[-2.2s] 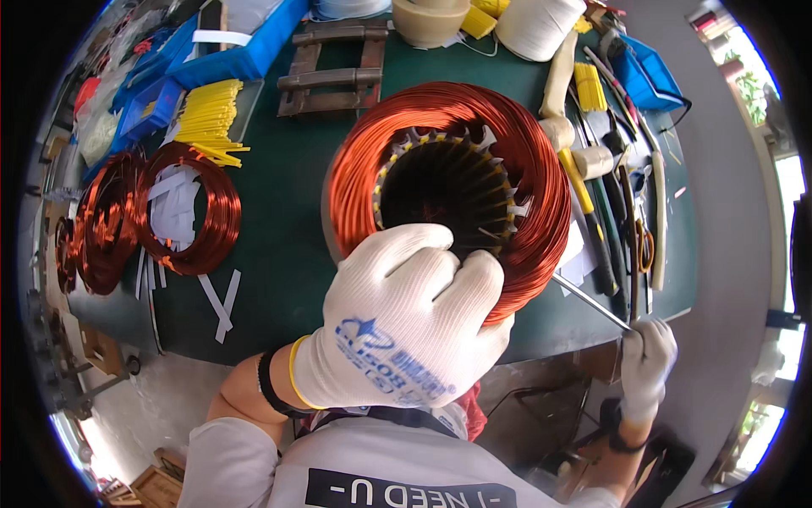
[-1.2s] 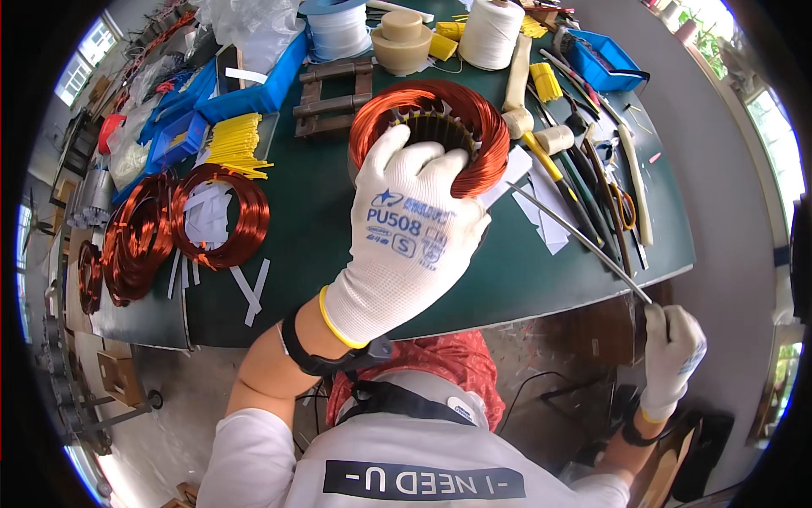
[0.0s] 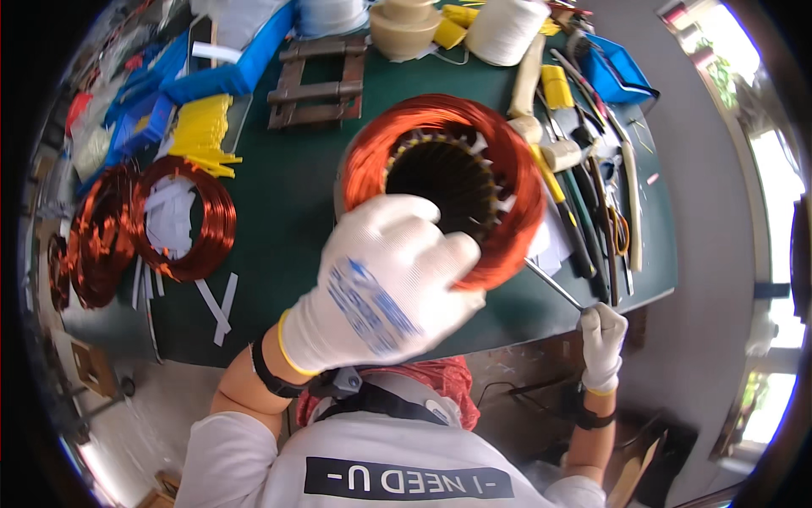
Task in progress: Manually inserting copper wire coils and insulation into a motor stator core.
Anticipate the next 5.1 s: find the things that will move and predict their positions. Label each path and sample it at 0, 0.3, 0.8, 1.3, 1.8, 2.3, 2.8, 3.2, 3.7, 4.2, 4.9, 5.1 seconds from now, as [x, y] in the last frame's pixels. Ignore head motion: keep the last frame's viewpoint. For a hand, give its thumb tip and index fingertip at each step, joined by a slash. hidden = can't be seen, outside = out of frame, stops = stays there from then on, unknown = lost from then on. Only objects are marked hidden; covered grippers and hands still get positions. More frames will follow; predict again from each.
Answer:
motor stator with copper windings: [440, 193] [439, 191] [428, 199] [443, 217] [430, 208] [419, 182] [438, 197] [413, 204] [421, 216] stops
thin metal rod: [553, 284] [585, 291] [569, 290] [581, 305] [558, 293] [567, 270] [551, 260] [615, 227] [575, 221] hidden hidden hidden
narrow white insulation paper strip: [497, 244] [491, 253] [508, 255] [509, 243] [509, 232] [509, 220] [524, 229] [536, 236] [276, 214] [262, 187] [258, 209] [258, 209]
wide white insulation paper sheet: hidden hidden hidden hidden hidden hidden hidden hidden [528, 214] [523, 219] [419, 314] [341, 327]
left hand: [456, 301]/[471, 280] [419, 279]/[430, 269] [451, 300]/[461, 291] [463, 327]/[461, 290] [442, 323]/[449, 288] [463, 262]/[453, 254] [483, 293]/[490, 276] [506, 274]/[507, 258] [256, 246]/[252, 232] [261, 222]/[246, 205] [429, 349]/[450, 318] [346, 330]/[381, 297]
right hand: [584, 310]/[586, 326] [621, 358]/[616, 378] [633, 348]/[646, 377] [612, 309]/[610, 321] [592, 317]/[594, 333] [650, 339]/[658, 358] [580, 282]/[577, 301] [635, 264]/[629, 273] [578, 232]/[572, 215] [549, 259]/[536, 231] [414, 373]/[397, 370] [406, 418]/[385, 420]

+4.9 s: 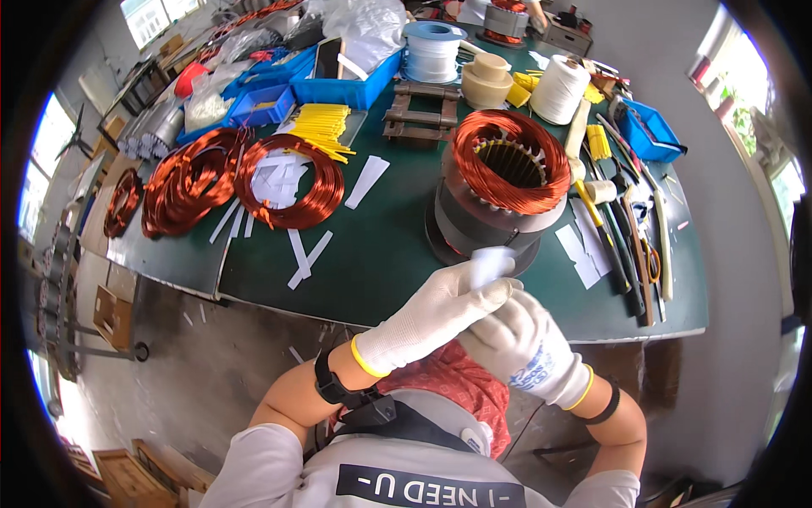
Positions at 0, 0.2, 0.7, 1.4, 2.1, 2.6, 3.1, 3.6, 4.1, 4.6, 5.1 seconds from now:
wide white insulation paper sheet: [490, 269] [429, 262] [426, 231] [471, 260] [419, 177] [420, 166] [411, 153] [430, 135] [416, 138] [413, 136] [408, 138]
left hand: [499, 282]/[514, 277] [445, 238]/[466, 240] [422, 207]/[419, 189] [473, 207]/[471, 210] [451, 123]/[442, 130] [463, 119]/[447, 125] [455, 114]/[444, 125] [460, 108]/[455, 113] [459, 108]/[450, 112] [451, 112]/[444, 119] [454, 109]/[440, 121]
right hand: [474, 334]/[464, 317] [470, 347]/[457, 329] [503, 212]/[510, 173] [503, 203]/[510, 179] [544, 156]/[514, 114] [540, 159]/[521, 120] [535, 155]/[517, 118] [538, 151]/[521, 118] [540, 151]/[518, 120] [533, 151]/[513, 118] [532, 150]/[510, 119]

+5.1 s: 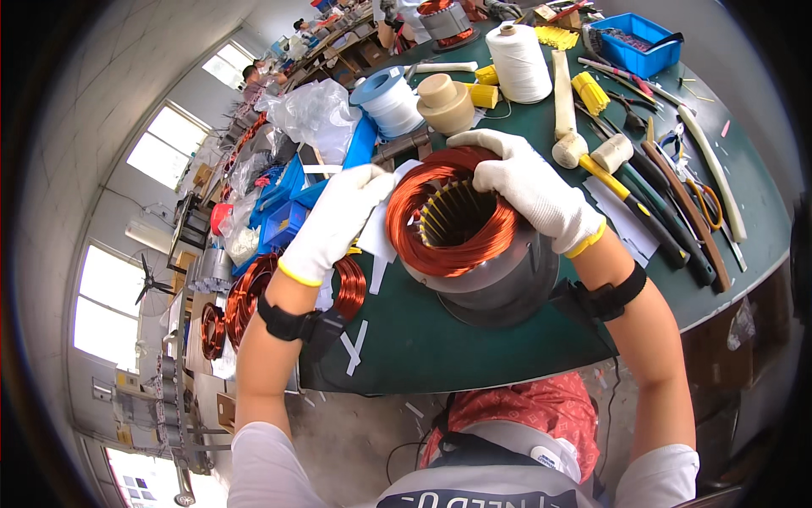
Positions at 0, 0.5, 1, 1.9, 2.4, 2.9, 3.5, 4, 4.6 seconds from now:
motor stator with copper windings: [464, 232] [471, 230] [465, 236] [472, 236] [468, 235] [467, 241] [475, 238] [481, 229] [489, 230]
wide white insulation paper sheet: [382, 218] [394, 208] [397, 195] [423, 170] [400, 174] [392, 194] [441, 161] [455, 157] hidden
left hand: [395, 178]/[396, 191] [404, 165]/[406, 178] [399, 170]/[397, 181] [409, 169]/[405, 176] [406, 160]/[391, 163] [398, 172]/[398, 188] [447, 151]/[471, 145] [451, 182]/[443, 137] [466, 164]/[462, 158]
right hand: [484, 177]/[456, 150] [482, 162]/[461, 146] [476, 161]/[452, 151] [484, 165]/[458, 150] [429, 153]/[421, 152] [426, 155]/[419, 162] [448, 167]/[469, 152] [527, 190]/[530, 171] [722, 231]/[723, 224]

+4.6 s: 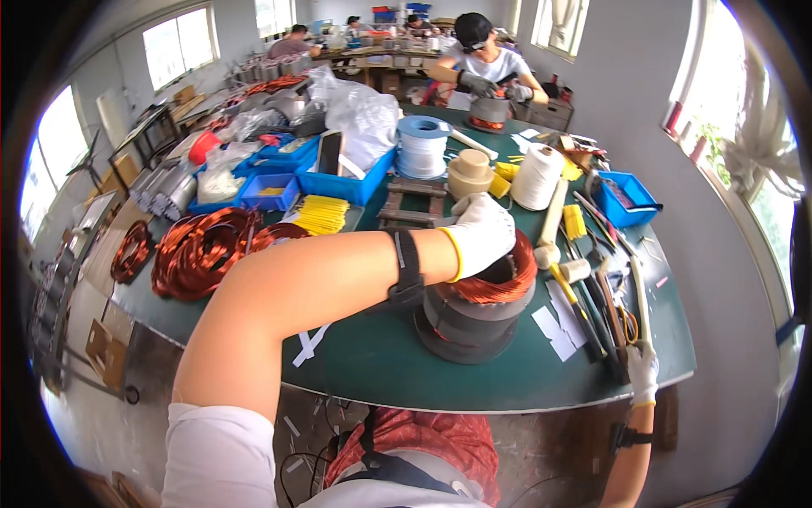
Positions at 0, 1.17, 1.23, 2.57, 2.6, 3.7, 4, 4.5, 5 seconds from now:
motor stator with copper windings: [476, 290] [477, 264] [491, 282] [491, 284] [490, 284] [489, 282] [487, 283] [492, 282] [484, 278]
left hand: [484, 235]/[480, 229] [514, 325]/[512, 310] [512, 310]/[505, 289] [497, 301]/[484, 286] [497, 301]/[484, 286] [487, 301]/[479, 287] [485, 299]/[481, 289] [492, 301]/[487, 291] [502, 325]/[479, 305]
right hand: [634, 348]/[635, 344] [632, 366]/[636, 359] [628, 365]/[632, 358] [601, 374]/[616, 360] [600, 375]/[615, 361] [605, 311]/[600, 293] [609, 305]/[605, 299] [616, 292]/[612, 286] [608, 243]/[607, 240]

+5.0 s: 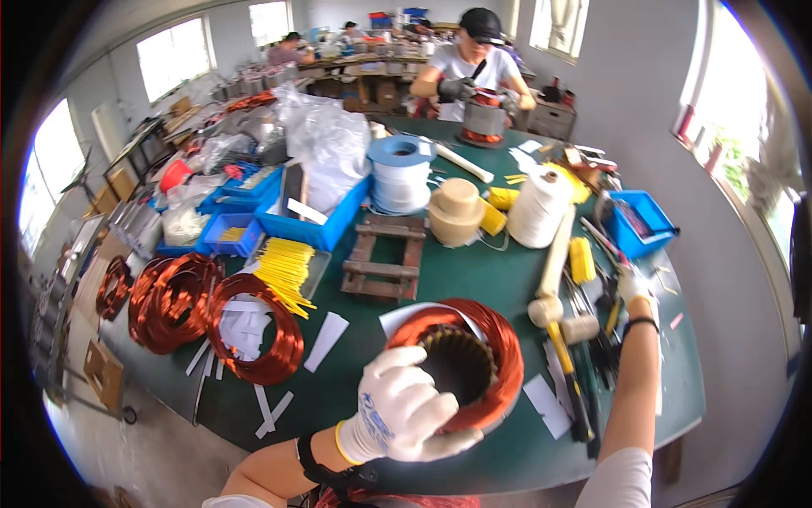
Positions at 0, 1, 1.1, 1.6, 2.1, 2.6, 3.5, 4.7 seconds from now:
wide white insulation paper sheet: [419, 311] [461, 293] [464, 290] [475, 284] [492, 296] [472, 285] [480, 292] [495, 321]
flat bamboo-handled tool: [615, 311] [633, 392] [687, 375] [561, 257] [485, 224] [515, 231] [480, 228] [574, 268]
left hand: [475, 428]/[447, 408] [443, 322]/[447, 272] [439, 312]/[446, 264] [444, 301]/[451, 268] [445, 298]/[456, 268] [453, 306]/[461, 263] [457, 308]/[466, 273] [473, 310]/[492, 278]
right hand: [622, 272]/[621, 267] [585, 399]/[586, 396] [633, 358]/[629, 346] [517, 276]/[521, 261] [442, 181]/[444, 204] [502, 159]/[511, 214] [441, 179]/[472, 212] [602, 210]/[593, 272]

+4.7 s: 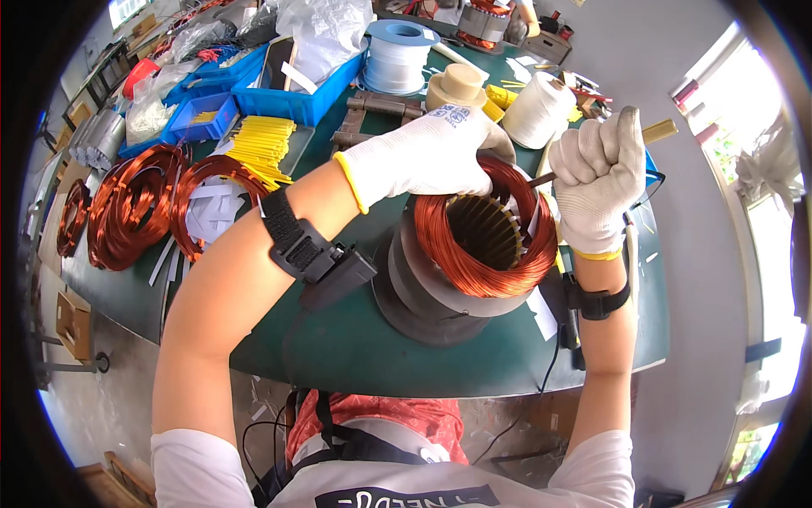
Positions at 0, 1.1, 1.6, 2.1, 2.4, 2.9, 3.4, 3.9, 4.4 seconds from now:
motor stator with copper windings: [469, 248] [452, 247] [458, 246] [452, 246] [452, 255] [452, 256] [454, 258] [449, 253] [446, 250]
wide white insulation paper sheet: [510, 197] [507, 193] [490, 182] [482, 164] [448, 177] [387, 205] [384, 207] [411, 178] [437, 151]
flat bamboo-handled tool: [599, 155] [596, 126] [526, 137] [553, 142] [497, 163] [481, 170] [487, 164] [482, 148] [497, 148]
left hand: [483, 186]/[501, 159] [478, 179]/[484, 154] [473, 169]/[483, 148] [454, 156]/[447, 135] [481, 160]/[490, 157] [458, 174]/[476, 162] [465, 174]/[474, 161] [485, 160]/[479, 151] [424, 153]/[405, 155]
right hand: [632, 109]/[615, 164] [600, 81]/[580, 105] [516, 157]/[524, 149] [525, 166]/[532, 161] [477, 177]/[500, 157] [480, 173]/[488, 143] [486, 183]/[497, 170] [481, 172]/[499, 155] [475, 160]/[476, 130]

